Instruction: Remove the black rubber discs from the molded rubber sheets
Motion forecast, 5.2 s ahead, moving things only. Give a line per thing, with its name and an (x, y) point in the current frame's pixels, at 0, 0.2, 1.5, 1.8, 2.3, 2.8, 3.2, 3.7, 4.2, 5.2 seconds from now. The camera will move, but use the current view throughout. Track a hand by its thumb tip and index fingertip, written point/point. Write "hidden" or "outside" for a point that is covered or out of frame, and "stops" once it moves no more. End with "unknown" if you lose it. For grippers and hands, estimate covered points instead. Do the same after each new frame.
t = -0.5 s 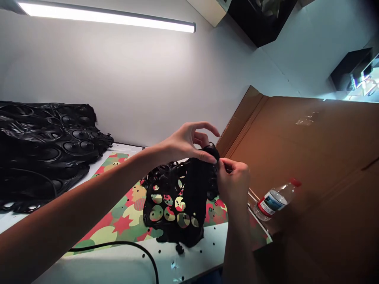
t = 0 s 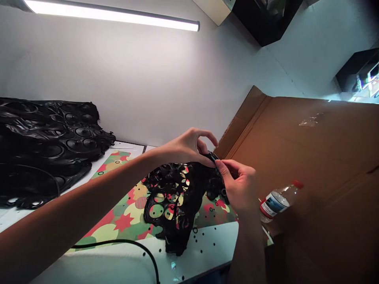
black perforated rubber sheet: (185, 201) (184, 201) (172, 189) (176, 169) (179, 180) (179, 183) (181, 184) (183, 182) (181, 192) (175, 185)
left hand: (215, 166)/(217, 149) (213, 166)/(216, 149) (212, 135)/(195, 122) (203, 125)/(188, 112) (210, 137)/(196, 126) (214, 145)/(204, 133) (214, 146)/(208, 136) (210, 135)/(202, 128) (210, 144)/(208, 137) (207, 143)/(205, 136)
right hand: (216, 161)/(212, 169) (215, 162)/(211, 170) (214, 163)/(203, 181) (205, 169)/(197, 189) (211, 164)/(204, 179) (212, 160)/(210, 168) (215, 161)/(216, 174) (216, 165)/(214, 173) (219, 180)/(210, 196) (225, 180)/(227, 191)

